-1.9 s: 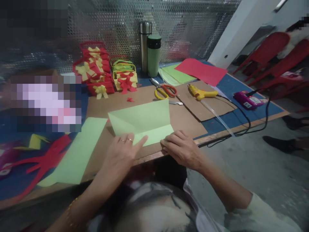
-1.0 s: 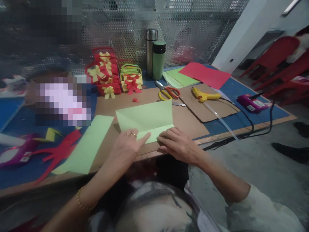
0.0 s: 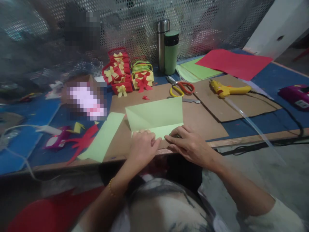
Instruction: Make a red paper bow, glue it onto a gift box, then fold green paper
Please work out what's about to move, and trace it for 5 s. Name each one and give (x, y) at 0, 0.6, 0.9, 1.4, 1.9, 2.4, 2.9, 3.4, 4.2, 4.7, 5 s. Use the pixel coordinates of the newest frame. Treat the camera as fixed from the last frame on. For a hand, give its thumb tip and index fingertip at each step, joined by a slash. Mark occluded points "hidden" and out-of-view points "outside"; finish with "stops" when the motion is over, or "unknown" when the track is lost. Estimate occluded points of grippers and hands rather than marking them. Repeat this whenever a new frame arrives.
left hand: (158, 139)/(153, 147) (139, 142)/(135, 152) (133, 143)/(127, 153) (145, 148)/(143, 139) (156, 155)/(155, 140) (156, 154)/(155, 140) (157, 153)/(160, 137) (156, 154)/(159, 137) (162, 137)/(158, 143) (146, 138)/(142, 147) (128, 141)/(125, 152)
right hand: (169, 146)/(163, 141) (170, 146)/(162, 140) (170, 146)/(163, 139) (170, 146)/(163, 139) (160, 150)/(160, 144) (168, 147)/(167, 145) (167, 148)/(165, 139) (179, 142)/(181, 143) (180, 140)/(184, 144) stops

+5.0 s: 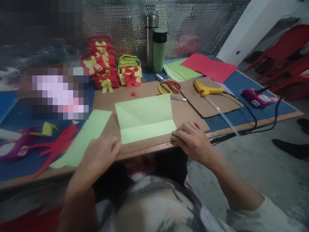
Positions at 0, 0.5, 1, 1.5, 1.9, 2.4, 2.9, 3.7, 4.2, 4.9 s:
creased light green paper sheet: (145, 118) (145, 118) (144, 119) (153, 114) (158, 114) (143, 136) (144, 135) (142, 129) stops
left hand: (117, 142)/(114, 154) (155, 151)/(153, 139) (153, 151)/(152, 139) (161, 148)/(151, 133) (156, 136)/(162, 124) (117, 141)/(124, 145) (117, 149)/(129, 140) (118, 144)/(122, 145) (121, 135)/(120, 137) (118, 136)/(137, 129)
right hand: (172, 136)/(173, 139) (165, 138)/(171, 141) (178, 129)/(181, 133) (171, 106)/(171, 107) (170, 133)/(171, 133) (171, 134)/(164, 128) (169, 145)/(162, 140) (170, 127)/(163, 130) (166, 125)/(164, 129) (169, 124)/(169, 124)

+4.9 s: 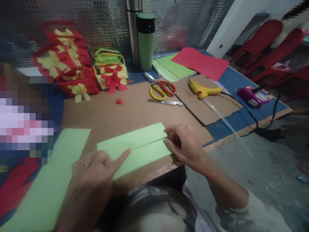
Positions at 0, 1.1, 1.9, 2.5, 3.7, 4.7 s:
left hand: (103, 165)/(127, 150) (108, 163)/(118, 150) (100, 165)/(102, 146) (101, 164)/(105, 146) (132, 176)/(126, 155) (146, 183)/(131, 152)
right hand: (167, 139)/(168, 139) (167, 141)/(162, 142) (167, 144)/(161, 143) (166, 144)/(160, 143) (166, 139)/(159, 140) (166, 138)/(165, 139)

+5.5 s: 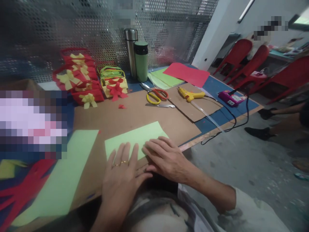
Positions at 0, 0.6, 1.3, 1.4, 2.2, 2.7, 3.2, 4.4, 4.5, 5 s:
left hand: (149, 169)/(137, 146) (148, 168)/(136, 146) (149, 171)/(138, 147) (150, 172)/(138, 147) (145, 172)/(145, 153) (138, 183)/(132, 160) (137, 184)/(117, 160) (140, 169)/(135, 146) stops
right hand: (146, 173)/(143, 152) (150, 173)/(145, 150) (148, 188)/(139, 148) (144, 186)/(136, 148) (148, 174)/(138, 149) (149, 173)/(138, 148) (149, 171)/(138, 148) (146, 181)/(143, 155) (153, 175)/(149, 153) (171, 157)/(172, 137)

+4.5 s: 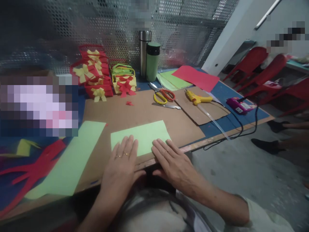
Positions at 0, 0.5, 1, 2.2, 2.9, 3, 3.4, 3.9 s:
left hand: (141, 164)/(138, 142) (142, 166)/(138, 142) (142, 166)/(137, 143) (136, 153)/(117, 135) (153, 160)/(150, 135) (152, 159)/(151, 135) (154, 164)/(148, 134) (123, 155)/(120, 141)
right hand: (153, 171)/(151, 150) (173, 156)/(175, 136) (143, 155)/(145, 129) (145, 152)/(147, 129) (168, 139)/(163, 125) (168, 141)/(164, 125) (155, 173)/(154, 147) (157, 153)/(156, 147)

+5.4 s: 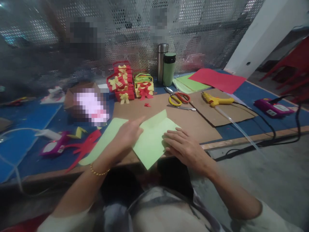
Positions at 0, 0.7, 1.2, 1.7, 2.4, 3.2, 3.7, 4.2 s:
creased light green paper sheet: (153, 138) (160, 138) (163, 138) (165, 128) (162, 128) (163, 129) stops
left hand: (140, 128)/(145, 118) (135, 132)/(140, 133) (134, 138)/(148, 139) (146, 134)/(143, 141) (143, 129)/(142, 116) (144, 133)/(147, 126) (144, 133)/(147, 127) (143, 134)/(146, 129)
right hand: (167, 148)/(160, 143) (182, 143)/(176, 147) (188, 141)/(181, 142) (188, 135)/(188, 142) (182, 127)/(183, 117) (183, 127)/(179, 128) stops

